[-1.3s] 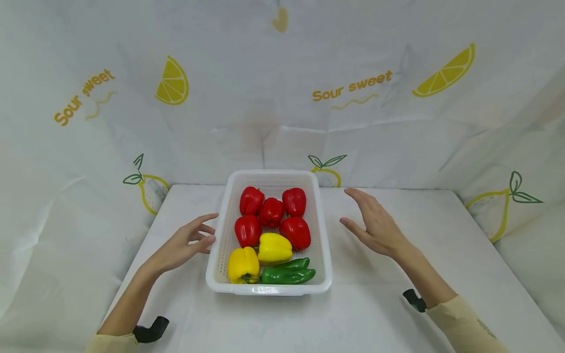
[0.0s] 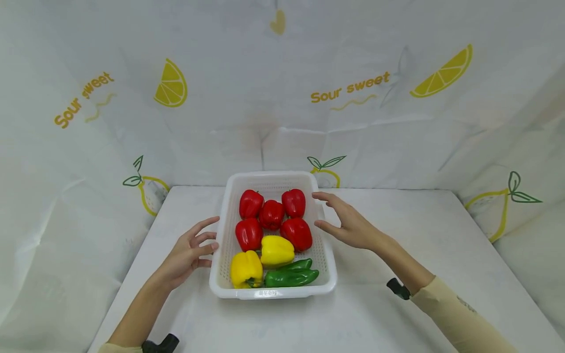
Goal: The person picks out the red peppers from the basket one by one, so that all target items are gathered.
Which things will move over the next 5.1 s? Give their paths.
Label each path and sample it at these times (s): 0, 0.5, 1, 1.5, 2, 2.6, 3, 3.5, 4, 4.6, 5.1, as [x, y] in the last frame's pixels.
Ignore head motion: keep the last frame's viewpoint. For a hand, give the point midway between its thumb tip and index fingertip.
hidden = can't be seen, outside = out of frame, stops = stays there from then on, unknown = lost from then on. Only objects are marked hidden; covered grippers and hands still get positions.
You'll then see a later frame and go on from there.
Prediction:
white plastic basket: [273, 235] [280, 238] [287, 240] [291, 242] stops
red bell pepper: [251, 204] [251, 204] [251, 204] [251, 204] [251, 204] [251, 204] [251, 204] [251, 204] [257, 219] stops
left hand: [224, 232] [230, 240] [237, 246] [244, 252] [240, 237] [239, 228] [244, 233] [244, 236] [244, 239] stops
right hand: [322, 211] [318, 208] [318, 199] [307, 184] [292, 180] [272, 193] [264, 199] [253, 206] [255, 213] stops

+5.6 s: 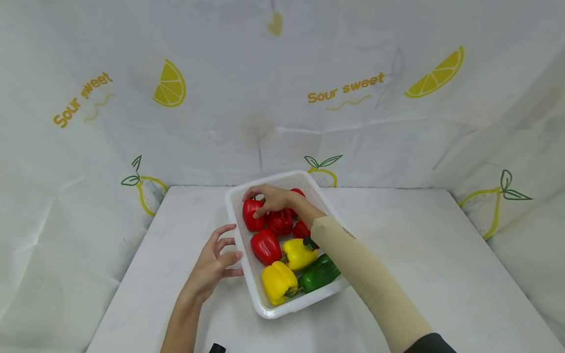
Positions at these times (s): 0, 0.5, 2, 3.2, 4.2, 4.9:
red bell pepper: [253, 215] [255, 206] [305, 183] [353, 182] [357, 195] [358, 199]
right hand: [254, 210] [256, 200] [311, 177] [362, 174] [364, 187] [365, 191]

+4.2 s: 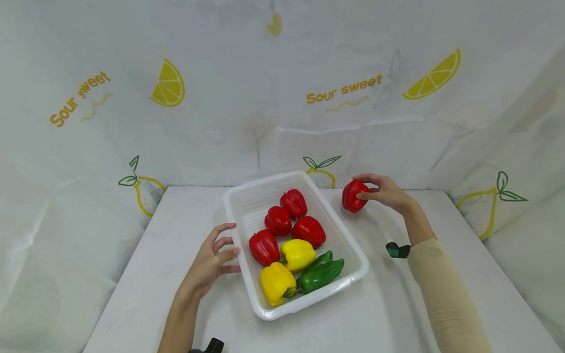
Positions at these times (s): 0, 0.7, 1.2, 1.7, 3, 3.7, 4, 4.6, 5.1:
right hand: [362, 188] [363, 192] [361, 189] [360, 187] [362, 178] [348, 167] [336, 164] [307, 170] [289, 186]

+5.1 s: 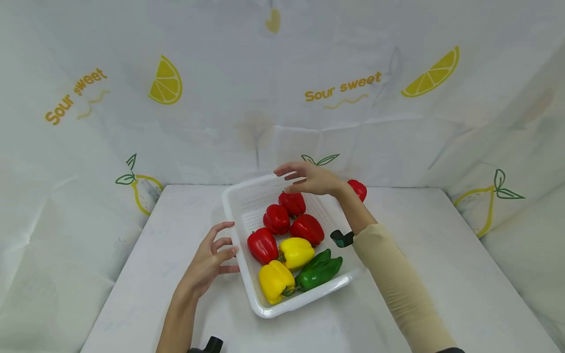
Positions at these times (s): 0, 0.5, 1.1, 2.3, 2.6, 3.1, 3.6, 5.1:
red bell pepper: [292, 203] [292, 203] [291, 202] [287, 202] [287, 202] [284, 201] [284, 195] [352, 172]
right hand: [287, 184] [288, 192] [288, 199] [290, 205] [290, 205] [286, 200] [288, 193] [359, 169]

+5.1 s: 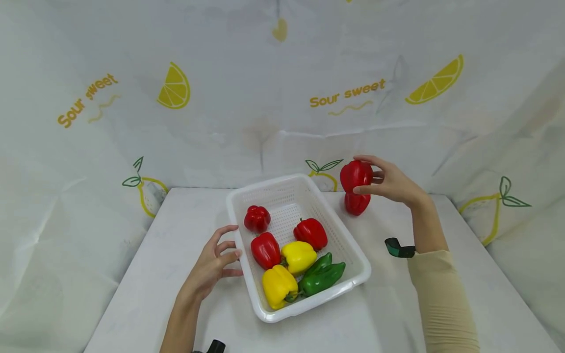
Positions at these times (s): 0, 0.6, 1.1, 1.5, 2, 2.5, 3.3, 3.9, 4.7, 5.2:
red bell pepper: [356, 177] [379, 186] [384, 197] [385, 200] [383, 203] stops
right hand: [362, 175] [384, 184] [390, 192] [390, 195] [389, 198] [387, 197] [390, 191] [380, 175] [337, 170] [307, 174]

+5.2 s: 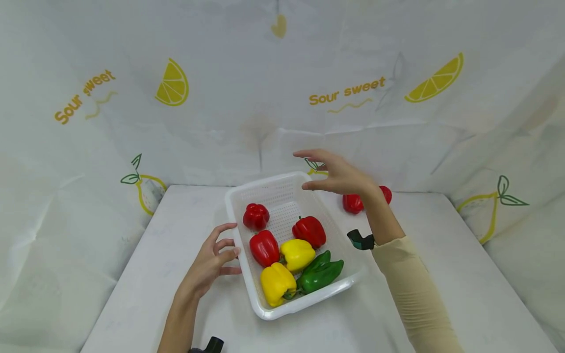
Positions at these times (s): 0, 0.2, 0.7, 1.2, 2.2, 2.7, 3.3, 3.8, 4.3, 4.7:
red bell pepper: [256, 217] [256, 217] [256, 217] [256, 217] [255, 216] [255, 217] [258, 216] [261, 214] [263, 201] [268, 190]
right hand: [306, 172] [294, 175] [267, 191] [256, 202] [256, 215] [256, 216] [258, 216] [263, 213] [267, 199] [274, 188]

